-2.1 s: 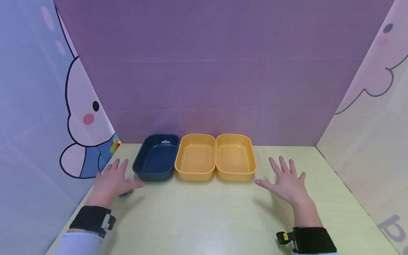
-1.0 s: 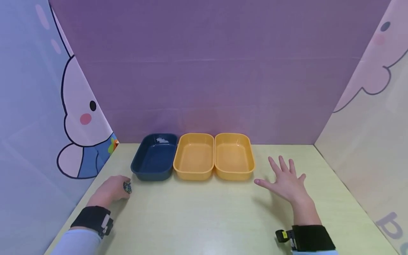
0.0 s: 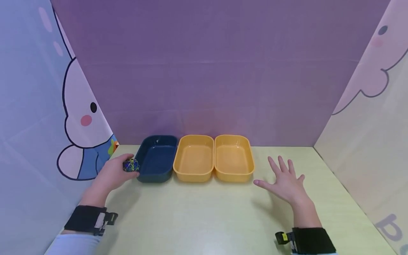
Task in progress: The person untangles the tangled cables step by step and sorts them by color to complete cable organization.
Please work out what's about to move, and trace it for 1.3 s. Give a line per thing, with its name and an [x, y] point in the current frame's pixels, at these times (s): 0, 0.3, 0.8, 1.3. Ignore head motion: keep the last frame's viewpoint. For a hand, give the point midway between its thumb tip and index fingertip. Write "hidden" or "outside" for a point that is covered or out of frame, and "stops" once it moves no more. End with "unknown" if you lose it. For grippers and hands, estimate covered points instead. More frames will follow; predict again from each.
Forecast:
tangled multicolored cable bundle: [131, 165] [143, 162] [162, 160] [186, 165]
left hand: [139, 163] [150, 159] [168, 156] [190, 162]

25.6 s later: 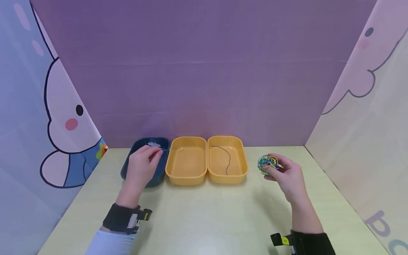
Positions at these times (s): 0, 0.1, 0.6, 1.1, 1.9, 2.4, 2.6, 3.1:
thin green cable: hidden [181, 153] [191, 161] [191, 158] [186, 153] stops

